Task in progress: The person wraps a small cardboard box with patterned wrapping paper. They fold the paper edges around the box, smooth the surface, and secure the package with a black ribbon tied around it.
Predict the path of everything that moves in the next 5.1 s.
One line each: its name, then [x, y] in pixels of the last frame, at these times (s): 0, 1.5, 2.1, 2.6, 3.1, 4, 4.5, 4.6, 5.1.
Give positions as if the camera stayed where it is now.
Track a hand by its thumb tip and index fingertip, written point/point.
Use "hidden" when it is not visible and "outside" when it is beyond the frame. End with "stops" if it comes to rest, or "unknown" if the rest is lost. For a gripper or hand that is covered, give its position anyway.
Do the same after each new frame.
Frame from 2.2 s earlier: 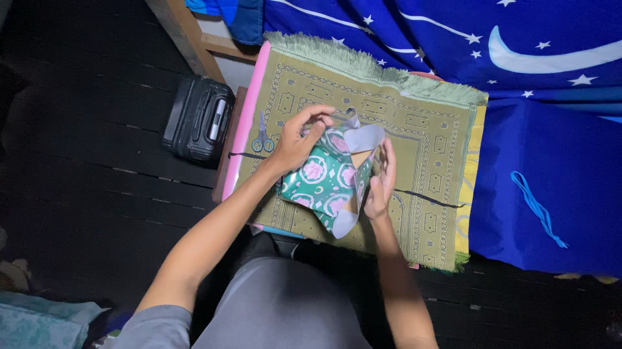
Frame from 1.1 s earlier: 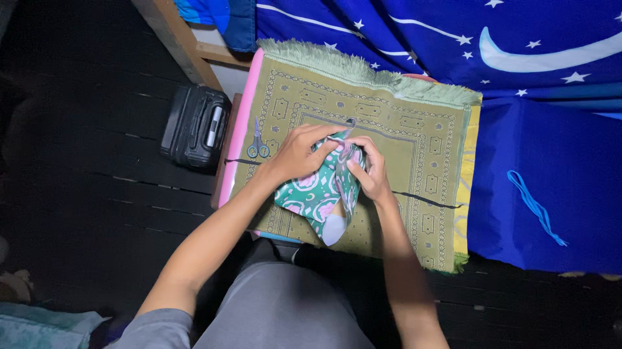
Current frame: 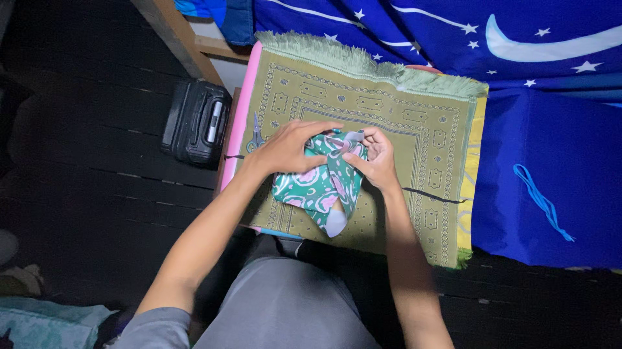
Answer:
green patterned wrapping paper: [319, 181] [321, 184] [317, 180] [315, 184] [315, 190] [313, 194] [314, 194] [313, 194] [314, 188]
left hand: [322, 160]/[338, 128] [308, 161]/[326, 155] [312, 153]/[311, 117] [305, 155]/[305, 125] [310, 167]/[316, 149] [312, 167]/[319, 155] [312, 175]/[319, 150] [311, 171]/[320, 143] [312, 172]/[317, 132]
right hand: [345, 157]/[355, 136] [347, 169]/[352, 161] [363, 157]/[362, 136] [368, 154]/[353, 145] [358, 159]/[345, 143] [353, 160]/[340, 154] [358, 160]/[340, 152] [355, 162]/[340, 151] [336, 167]/[336, 150]

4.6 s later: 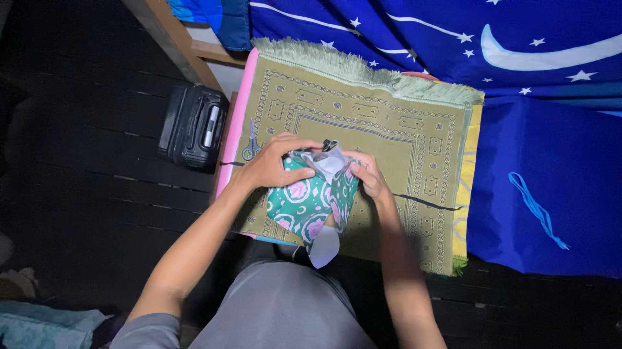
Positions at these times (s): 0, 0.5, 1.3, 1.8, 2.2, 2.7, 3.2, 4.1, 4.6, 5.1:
green patterned wrapping paper: [312, 199] [313, 193] [328, 172] [322, 157] [320, 159] [323, 161] [326, 162] [319, 166] [318, 170] [311, 180]
small cardboard box: hidden hidden [326, 184] [321, 189] [279, 196] stops
left hand: [310, 176]/[319, 148] [311, 177]/[316, 137] [333, 198]/[317, 182] [333, 195]/[333, 183] [307, 180]/[302, 150] [344, 201]/[346, 181] [277, 174]/[268, 168] [257, 155]/[254, 138] [263, 161]/[265, 130] [289, 138]/[287, 100]
right hand: [354, 167]/[339, 155] [335, 172]/[334, 154] [369, 178]/[377, 143] [367, 180]/[372, 146] [373, 171]/[381, 144] [372, 183]/[397, 142] [381, 184]/[408, 139] [372, 179]/[399, 133] [373, 161]/[399, 135] [345, 156]/[357, 135]

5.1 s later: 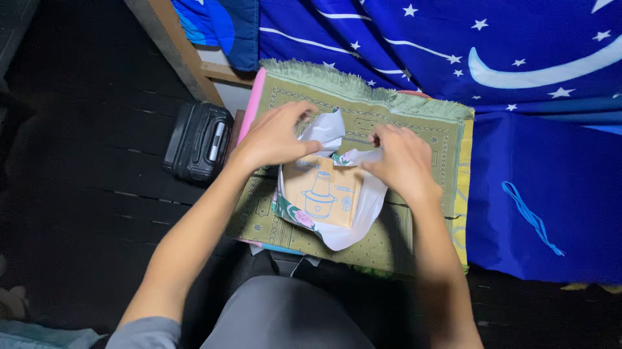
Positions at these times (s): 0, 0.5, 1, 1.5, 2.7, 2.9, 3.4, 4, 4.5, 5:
green patterned wrapping paper: [332, 184] [330, 190] [330, 187] [323, 184] [318, 177] [317, 177] [314, 183] stops
left hand: [314, 146]/[312, 111] [317, 123]/[329, 111] [315, 114]/[332, 105] [282, 179]/[289, 156] [287, 156]/[294, 118] [299, 139]/[308, 115] [304, 138]/[321, 130] [301, 132]/[318, 133] [300, 133]/[314, 144] [301, 148]/[314, 142]
right hand: [364, 162]/[375, 144] [347, 153]/[346, 149] [378, 143]/[374, 131] [366, 196]/[369, 172] [337, 179]/[343, 158] [334, 180]/[341, 158] [331, 175]/[336, 159] [327, 176]/[336, 160] [329, 178]/[336, 156] [327, 179]/[335, 164]

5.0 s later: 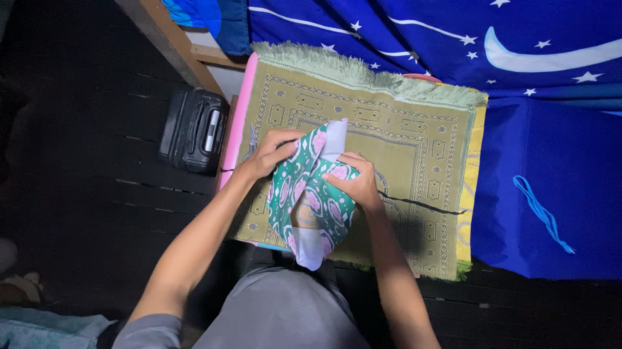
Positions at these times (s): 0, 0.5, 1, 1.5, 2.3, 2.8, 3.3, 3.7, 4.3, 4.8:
left hand: [295, 149]/[309, 140] [305, 159]/[313, 142] [284, 162]/[289, 154] [291, 210]/[303, 172] [285, 201]/[299, 170] [313, 155]/[322, 131] [317, 165]/[328, 153] [320, 149]/[320, 134] [319, 187]/[337, 164] [319, 163]/[323, 135]

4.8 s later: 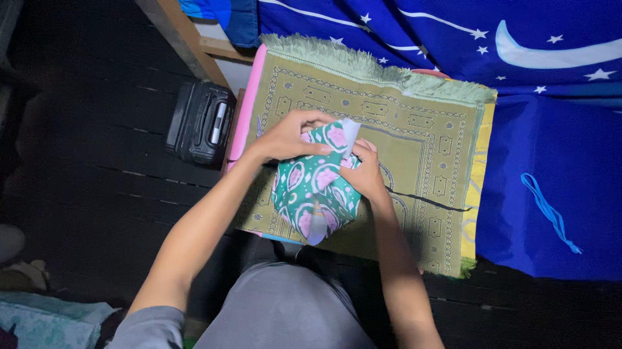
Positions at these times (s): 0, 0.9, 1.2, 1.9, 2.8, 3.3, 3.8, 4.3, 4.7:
left hand: [329, 151]/[334, 124] [314, 181]/[331, 182] [310, 186]/[328, 187] [297, 191]/[319, 194] [301, 195]/[322, 193] [308, 242]/[328, 206] [327, 191]/[334, 181] [324, 163]/[325, 153] [302, 177]/[300, 142]
right hand: [333, 166]/[337, 149] [334, 166]/[340, 160] [342, 165]/[341, 163] [340, 165]/[337, 160] [336, 181]/[328, 174] [339, 177]/[327, 170] [334, 179]/[326, 171] [337, 184]/[326, 176] [339, 185]/[330, 177]

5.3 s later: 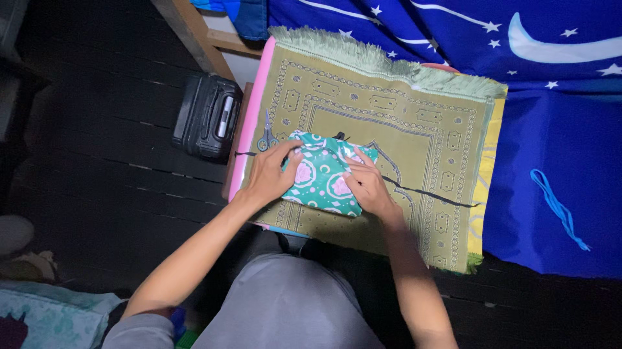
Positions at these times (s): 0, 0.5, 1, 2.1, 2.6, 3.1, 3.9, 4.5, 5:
black ribbon: [420, 191] [420, 191] [420, 191] [420, 191] [420, 191] [420, 191] [410, 193] [401, 191] [397, 193]
left hand: [300, 157]/[299, 144] [326, 192]/[342, 159] [328, 195]/[335, 156] [311, 158]/[304, 125] [330, 178]/[331, 142] [311, 163]/[315, 131] [257, 158]/[262, 143] [249, 159]/[260, 168] [276, 169]/[278, 166]
right hand: [346, 176]/[349, 183] [343, 178]/[347, 169] [338, 182]/[350, 154] [337, 183]/[335, 157] [337, 179]/[345, 149] [341, 180]/[343, 152] [340, 181]/[341, 153] [335, 179]/[337, 151] [332, 183]/[334, 152]

